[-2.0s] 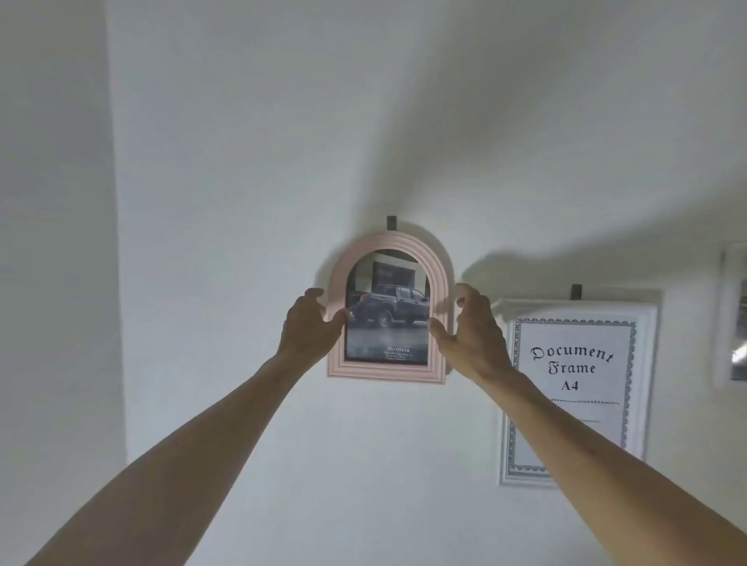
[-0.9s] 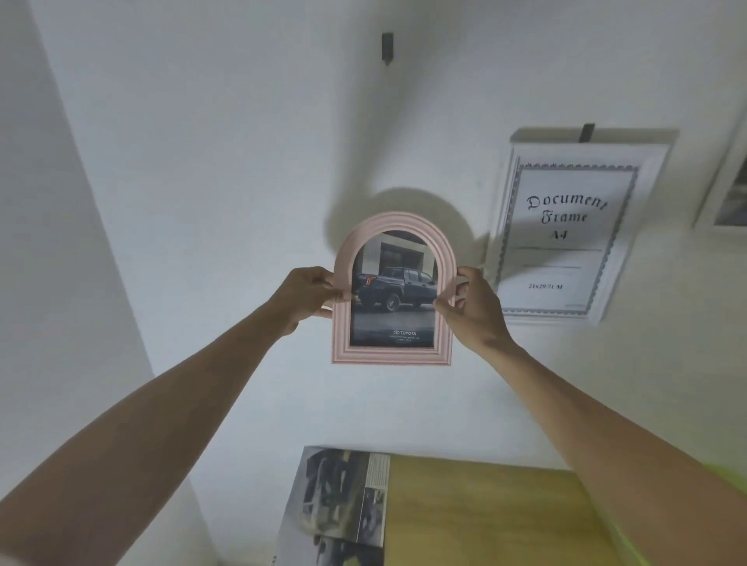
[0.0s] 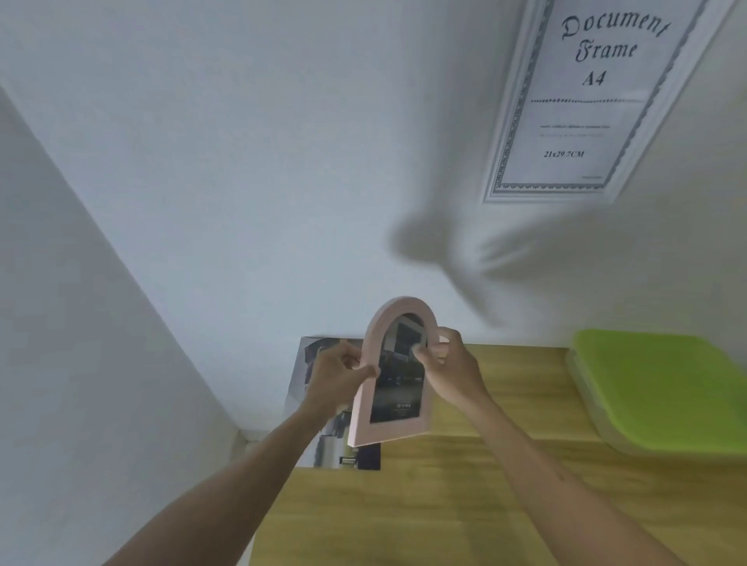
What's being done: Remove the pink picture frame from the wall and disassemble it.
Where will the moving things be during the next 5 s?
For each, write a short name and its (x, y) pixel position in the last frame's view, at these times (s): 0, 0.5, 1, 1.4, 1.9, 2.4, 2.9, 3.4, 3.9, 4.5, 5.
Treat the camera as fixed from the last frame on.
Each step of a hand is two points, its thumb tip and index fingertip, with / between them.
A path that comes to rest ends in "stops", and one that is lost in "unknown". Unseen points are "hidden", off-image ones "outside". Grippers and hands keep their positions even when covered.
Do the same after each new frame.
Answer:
pink arched picture frame: (394, 371) (410, 378) (398, 396) (391, 409) (386, 432) (390, 410) (427, 412) (421, 409) (429, 413) (428, 420) (431, 426)
stained brown arched backing board: hidden (406, 376) (399, 396) (393, 409) (396, 436) (393, 408) (456, 408) (522, 406) (527, 410) stops
dark pickup picture with off-white back: (399, 369) hidden hidden hidden hidden hidden (390, 408) (420, 405) (427, 411) (427, 416) (430, 423)
left hand: (381, 372)/(367, 366) (409, 375)/(401, 367) (346, 386)/(354, 358) (343, 396)/(351, 369) (334, 422)/(354, 389) (337, 408)/(340, 384) (388, 420)/(374, 388) (393, 419)/(373, 388) (403, 424)/(383, 393) (396, 425)/(389, 403) (396, 433)/(383, 413)
right hand: (415, 344)/(434, 330) (433, 341)/(425, 323) (446, 350)/(440, 311) (418, 352)/(408, 326) (410, 360)/(408, 356) (429, 400)/(430, 397) (500, 404)/(499, 400) (574, 417)/(571, 388) (546, 419)/(558, 396) (477, 427)/(469, 413) (481, 432)/(472, 410)

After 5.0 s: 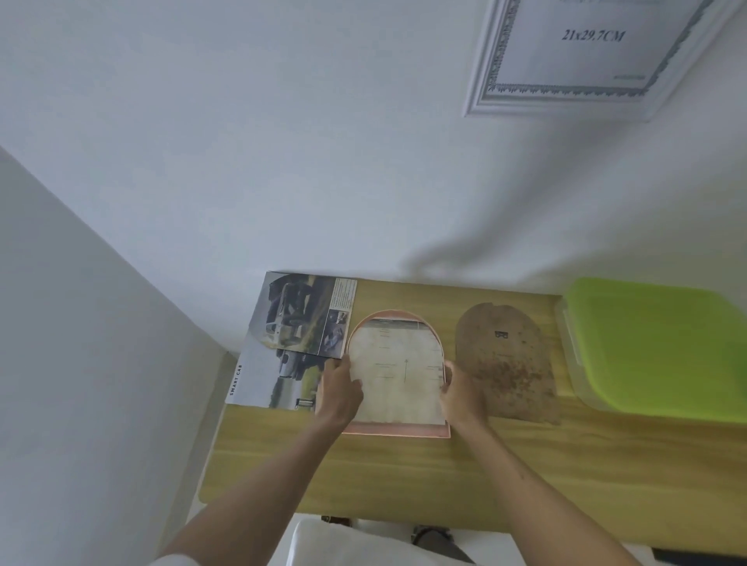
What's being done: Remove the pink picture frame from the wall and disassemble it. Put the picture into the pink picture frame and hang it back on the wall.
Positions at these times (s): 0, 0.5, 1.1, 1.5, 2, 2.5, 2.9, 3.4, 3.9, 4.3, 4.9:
dark pickup picture with off-white back: (396, 372) (398, 374) (401, 373) (404, 369) (487, 422) (630, 488) (640, 487) (636, 466) stops
left hand: (356, 382)/(347, 359) (372, 390)/(353, 366) (372, 392)/(354, 369) (363, 373)/(357, 364) (435, 423)/(438, 409) (573, 492)/(582, 483) (615, 504)/(601, 457) (611, 487)/(597, 445) (439, 396)/(427, 377) (316, 368)/(311, 346) (291, 354)/(290, 334)
right hand: (447, 386)/(442, 362) (421, 387)/(443, 381) (428, 380)/(437, 377) (434, 381)/(441, 378) (526, 440)/(532, 423) (680, 503)/(677, 485) (678, 494)/(681, 469) (661, 485)/(668, 466) (495, 408)/(498, 388) (362, 369)/(366, 349) (314, 350)/(317, 329)

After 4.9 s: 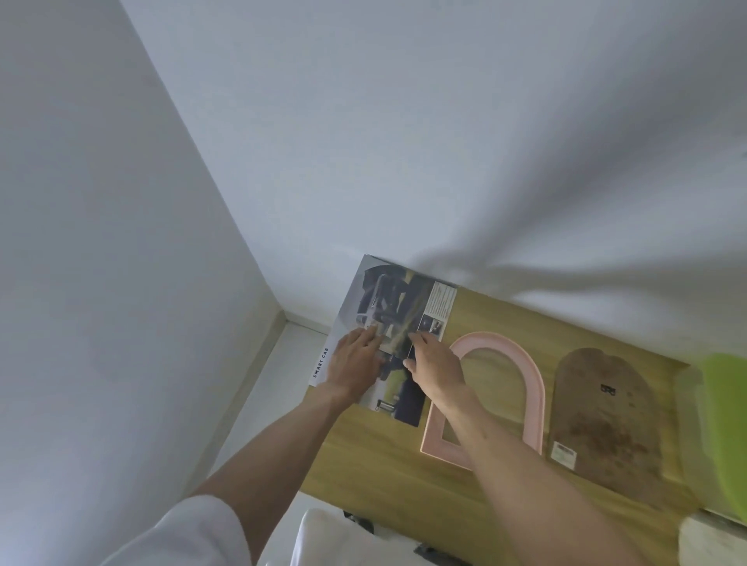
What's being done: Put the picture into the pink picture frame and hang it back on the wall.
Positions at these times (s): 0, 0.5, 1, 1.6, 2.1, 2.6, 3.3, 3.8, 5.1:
stained brown arched backing board: (607, 426) (607, 426) (607, 426) (607, 426) (607, 426) (607, 426) (607, 426) (611, 422) (490, 408)
arched silver pickup brochure picture: (399, 306) (397, 304) (441, 293) (500, 371) (490, 402) (489, 403) (489, 400) (489, 400) hidden
left hand: (383, 352)/(383, 329) (382, 344)/(387, 338) (425, 277)/(413, 249) (466, 363)/(466, 341) (460, 391)/(457, 363) (460, 392)/(453, 375) (594, 442)/(574, 409) (598, 427)/(574, 413) (442, 420)/(445, 394)
right hand: (407, 354)/(412, 331) (423, 360)/(427, 357) (489, 314)/(485, 293) (542, 398)/(556, 381) (529, 428)/(546, 409) (531, 425)/(544, 403) (642, 466)/(671, 453) (648, 465)/(665, 459) (534, 466)/(550, 439)

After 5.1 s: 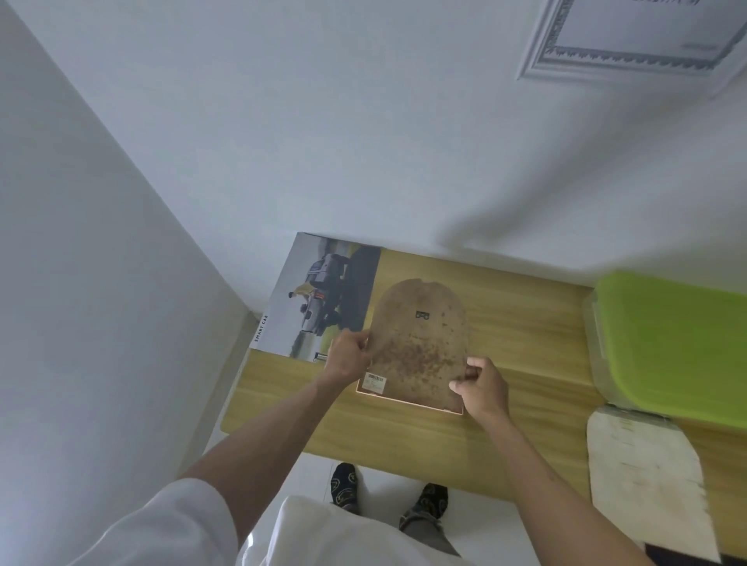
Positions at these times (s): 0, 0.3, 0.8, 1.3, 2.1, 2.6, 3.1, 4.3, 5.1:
pink arched picture frame: (414, 352) (414, 352) (414, 352) (414, 352) (415, 353) (428, 352) (449, 273) outside outside
stained brown arched backing board: (416, 347) (416, 351) (416, 351) (415, 353) (415, 352) (427, 352) (450, 274) hidden hidden
left hand: (367, 359)/(371, 339) (370, 361)/(366, 348) (378, 326)/(404, 292) (386, 338)/(407, 295) (378, 370)/(391, 303) (393, 326)/(390, 289) (415, 259)/(408, 247) outside outside
right hand: (454, 387)/(468, 364) (451, 394)/(464, 373) (449, 389)/(451, 306) (451, 391)/(436, 301) (450, 392)/(456, 323) (471, 344)/(473, 349) (479, 264)/(508, 243) outside unknown

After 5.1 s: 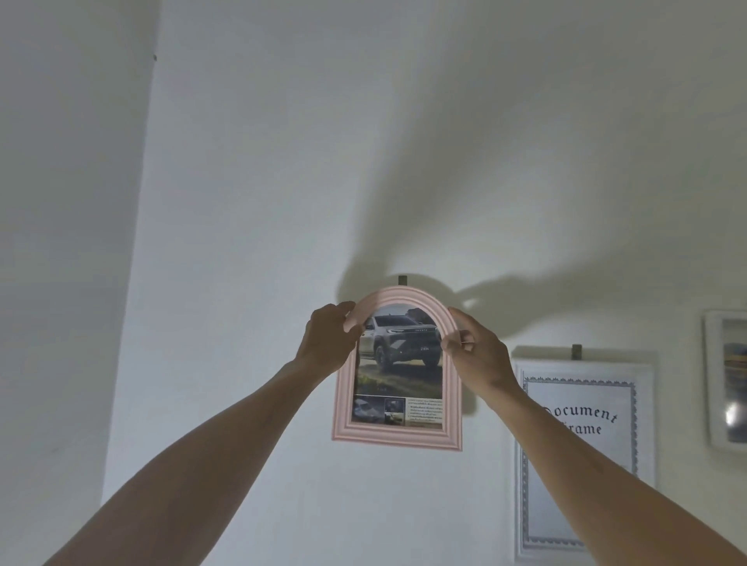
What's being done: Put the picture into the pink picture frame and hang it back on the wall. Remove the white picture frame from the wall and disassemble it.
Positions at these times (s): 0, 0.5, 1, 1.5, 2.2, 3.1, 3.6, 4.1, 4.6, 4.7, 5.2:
pink arched picture frame: (399, 369) (394, 368) (398, 369) (420, 443) stops
white A4 document frame: (584, 461) (584, 461) (584, 461) (584, 461) (580, 457) outside outside outside outside outside outside
left hand: (358, 324)/(358, 311) (362, 325)/(358, 316) (365, 330)/(355, 311) (438, 351)/(428, 321) (532, 444)/(513, 429) outside/(505, 559) outside outside outside outside outside
right hand: (448, 338)/(448, 308) (451, 353)/(447, 319) (451, 348)/(452, 328) (536, 349)/(544, 326) (649, 448)/(654, 414) (670, 563)/(655, 520) outside outside outside outside outside

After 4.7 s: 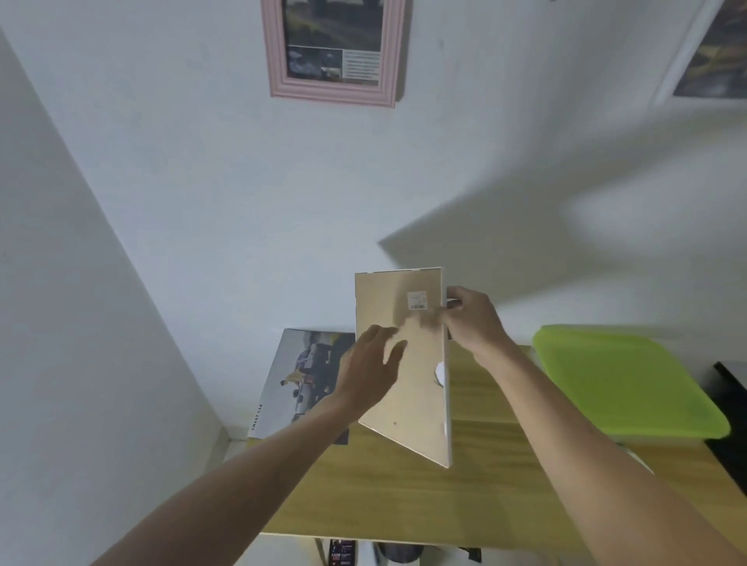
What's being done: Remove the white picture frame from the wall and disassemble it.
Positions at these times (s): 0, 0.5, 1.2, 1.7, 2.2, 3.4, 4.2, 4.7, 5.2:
white A4 document frame: (406, 362) (409, 386) (404, 410) (392, 413) stops
brown rectangular backing board: (404, 362) (409, 385) (406, 406) (403, 407) (402, 409) (429, 399) (500, 403) stops
left hand: (403, 340)/(398, 327) (354, 374)/(357, 370) (359, 406)/(363, 412) (362, 413)/(361, 416) (357, 417)/(357, 421) (394, 397)/(384, 389) (480, 437)/(474, 419) (479, 438)/(473, 422) (389, 417)/(373, 398)
right hand: (433, 311)/(426, 302) (458, 334)/(455, 325) (452, 402)/(439, 389) (448, 409)/(442, 406) (441, 413)/(441, 412) (468, 404)/(469, 400) (513, 427)/(527, 404) (514, 429)/(526, 407) (442, 429)/(442, 410)

